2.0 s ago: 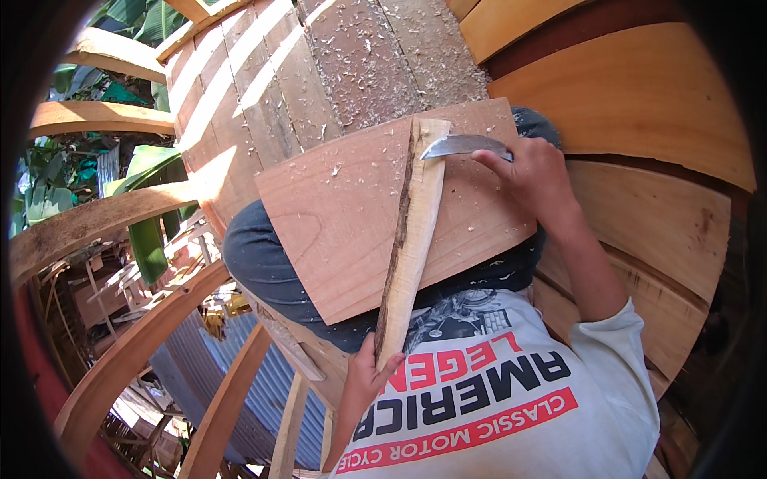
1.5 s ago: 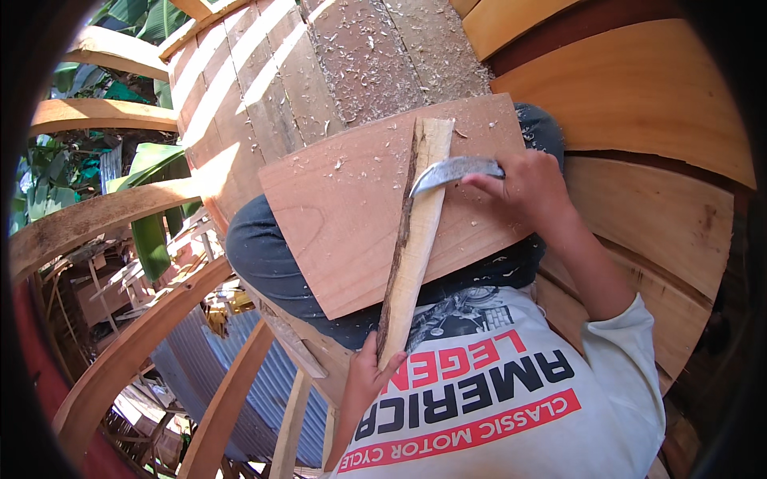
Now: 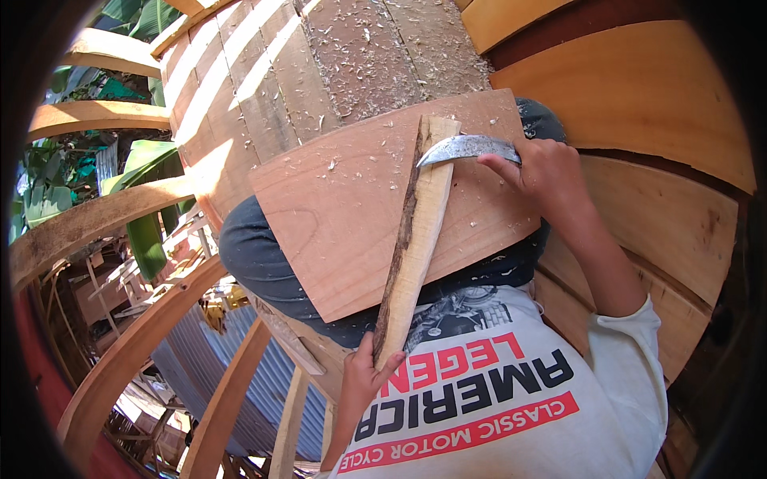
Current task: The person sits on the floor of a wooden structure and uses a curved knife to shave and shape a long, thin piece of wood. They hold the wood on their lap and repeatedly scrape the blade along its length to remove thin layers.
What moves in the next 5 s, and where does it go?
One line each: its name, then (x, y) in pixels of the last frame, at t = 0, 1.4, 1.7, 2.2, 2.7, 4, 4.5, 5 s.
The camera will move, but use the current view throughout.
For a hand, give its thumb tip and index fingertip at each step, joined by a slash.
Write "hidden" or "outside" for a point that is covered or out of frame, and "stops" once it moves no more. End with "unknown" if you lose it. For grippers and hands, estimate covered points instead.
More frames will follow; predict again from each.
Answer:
long thin piece of wood: (418, 237) (412, 234) (407, 234) (396, 230) (384, 230) (404, 233) (429, 236) (438, 237)
curved knife: (473, 146) (457, 183) (497, 107) (518, 125) (447, 156) (460, 176) (465, 164) (478, 176)
left hand: (404, 350)/(382, 341) (403, 347)/(379, 335) (402, 348)/(379, 334) (391, 352)/(384, 341) (391, 347)/(379, 329) (396, 351)/(388, 326) stops
right hand: (478, 164)/(522, 164) (465, 199)/(510, 190) (504, 121)/(545, 141) (518, 143)/(544, 167) (485, 159)/(490, 160) (497, 214)/(500, 195) (492, 197)/(502, 188) (506, 199)/(513, 188)

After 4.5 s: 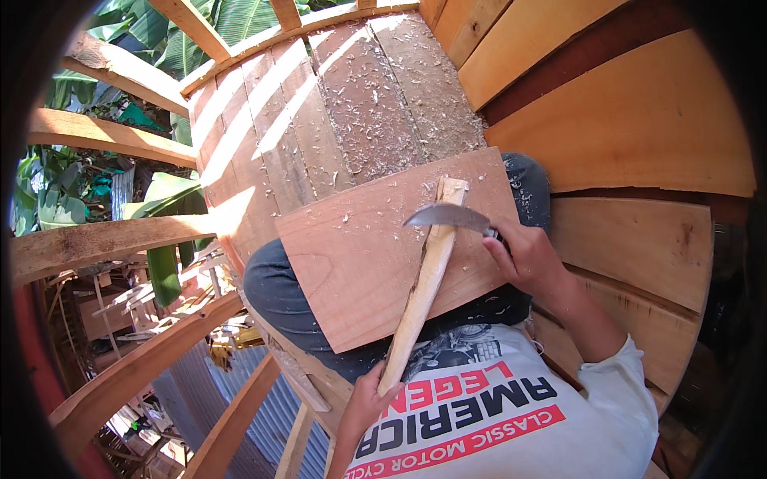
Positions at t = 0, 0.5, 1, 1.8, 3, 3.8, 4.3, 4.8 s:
long thin piece of wood: (429, 281) (437, 282) (434, 287) (438, 279) (436, 280) (444, 283) (449, 287) (443, 286)
curved knife: (457, 216) (468, 225) (446, 265) (487, 151) (508, 150) (500, 172) (534, 153) (536, 162)
right hand: (480, 243)/(489, 234) (493, 243)/(499, 234) (473, 269)/(481, 258) (494, 192)/(508, 202) (511, 186)/(522, 194) (519, 201)/(534, 211) (539, 185)/(555, 205) (537, 189)/(554, 209)

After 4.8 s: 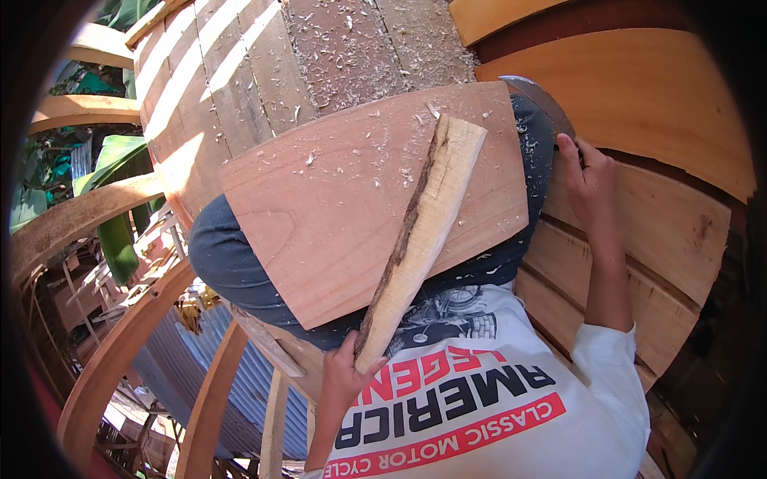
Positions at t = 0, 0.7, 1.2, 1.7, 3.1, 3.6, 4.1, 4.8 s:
long thin piece of wood: (425, 237) (415, 243) (404, 236) (324, 207) (417, 94) (570, 195) (361, 79) (216, 259)
curved knife: (551, 109) (507, 147) (509, 116) (479, 140) (468, 12) outside (541, 59) (593, 115)
left hand: (388, 358)/(364, 339) (383, 359)/(368, 330) (382, 359)/(367, 330) (368, 364)/(358, 350) (404, 312)/(388, 272) (457, 327)/(461, 283) (427, 285)/(421, 247) (418, 152)/(346, 98)
right hand: (552, 139)/(565, 164) (522, 171)/(538, 184) (520, 142)/(535, 165) (491, 159)/(496, 183) outside/(517, 16) outside/(552, 17) (502, 84)/(521, 119) (543, 139)/(548, 173)

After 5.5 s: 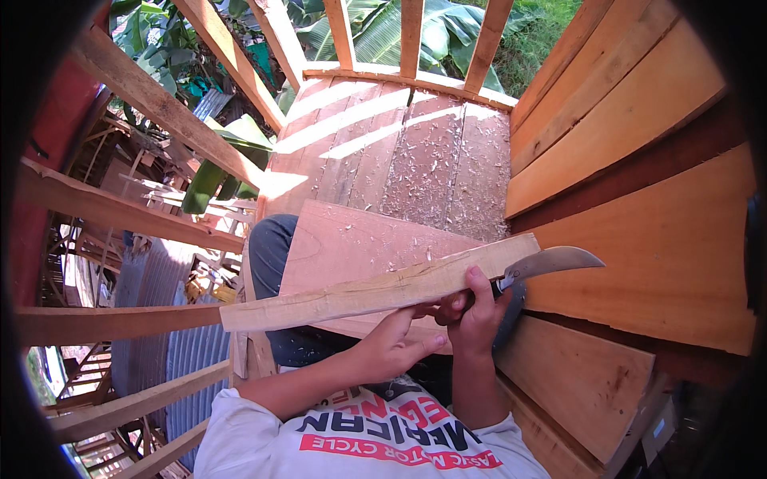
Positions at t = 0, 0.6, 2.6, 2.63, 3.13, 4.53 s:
long thin piece of wood: (386, 292) (402, 276) (376, 273) (376, 273) (380, 271) (371, 271)
curved knife: (539, 263) (522, 234) (384, 286) (385, 284) (378, 301) (376, 252)
left hand: (440, 338)/(445, 305) (319, 335)/(303, 314) (313, 358)/(314, 362) (314, 359)/(314, 362) (311, 357)/(317, 366) (307, 354)/(315, 365)
right hand: (472, 266)/(475, 270) (501, 240)/(480, 250) (385, 294)/(421, 290) (388, 290)/(424, 289) (388, 304)/(421, 305) (380, 261)/(419, 271)

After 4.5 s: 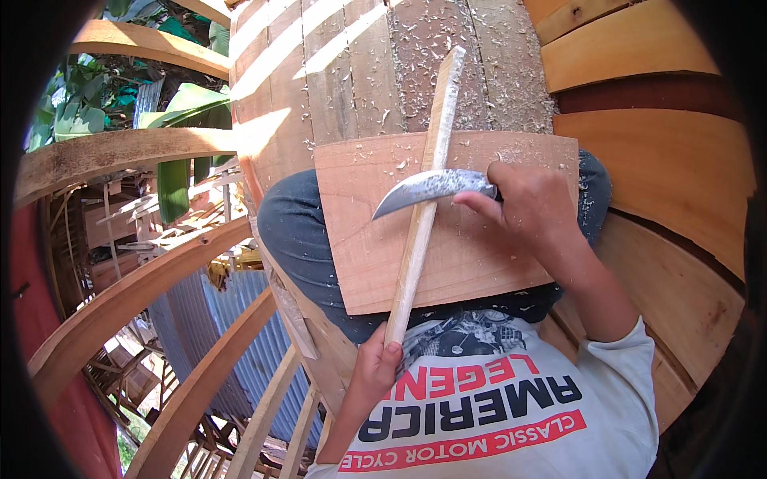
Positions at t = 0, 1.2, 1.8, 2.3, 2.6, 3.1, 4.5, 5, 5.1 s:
long thin piece of wood: (427, 201) (442, 217) (451, 219) (448, 215) (451, 213) (455, 222) (485, 154) (483, 129) (477, 127)
curved knife: (441, 183) (491, 193) (510, 174) (486, 171) (497, 155) (471, 193) (543, 189) (576, 112) (585, 93)
left hand: (396, 339)/(403, 339) (416, 345)/(389, 333) (415, 346)/(390, 335) (417, 344)/(393, 332) (418, 343)/(393, 330) (417, 341)/(393, 331) (392, 329)/(341, 328) (385, 317)/(336, 315) (384, 312)/(336, 309)
right hand: (456, 198)/(503, 193) (506, 202)/(547, 207) (508, 206)/(545, 210) (500, 198)/(530, 201) (505, 195)/(534, 203) (504, 193)/(529, 194) (587, 206)/(600, 197) (576, 176)/(598, 177) (596, 150)/(615, 162)

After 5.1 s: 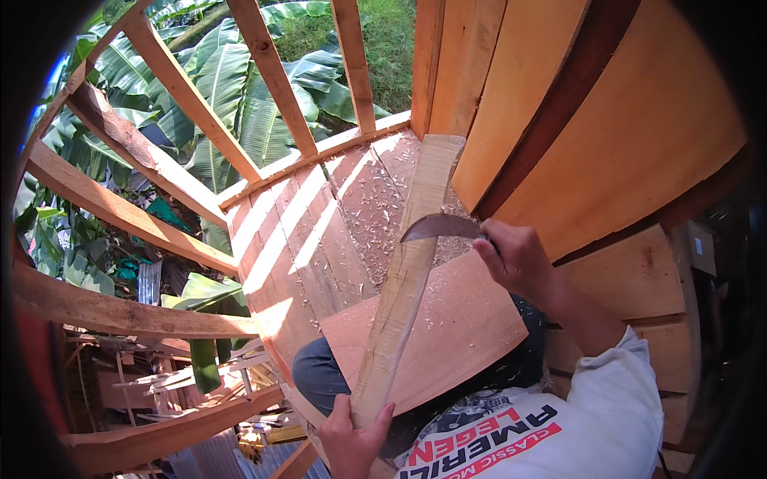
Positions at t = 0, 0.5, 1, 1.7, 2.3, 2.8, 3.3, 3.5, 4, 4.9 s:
long thin piece of wood: (406, 278) (415, 276) (405, 279) (397, 283) (417, 359) (421, 367) stops
curved knife: (448, 225) (439, 273) (425, 302) (426, 283) (460, 317) (456, 328) (452, 330) (453, 323) (465, 294) (439, 339)
left hand: (391, 407)/(359, 413) (395, 404)/(364, 409) (395, 408)/(366, 411) (386, 410)/(358, 417) (401, 455)/(379, 457) (411, 459)/(391, 454) (415, 462)/(391, 461) (416, 464)/(391, 464) (419, 465)/(395, 462) (421, 460)/(395, 458)
right hand: (467, 254)/(489, 248) (463, 255)/(484, 249) (454, 263)/(476, 257) (460, 253)/(475, 255) (481, 323)/(495, 326) (472, 336)/(492, 335) (473, 328)/(495, 327) (469, 329)/(493, 325) (478, 307)/(503, 309) (465, 326)/(489, 322)

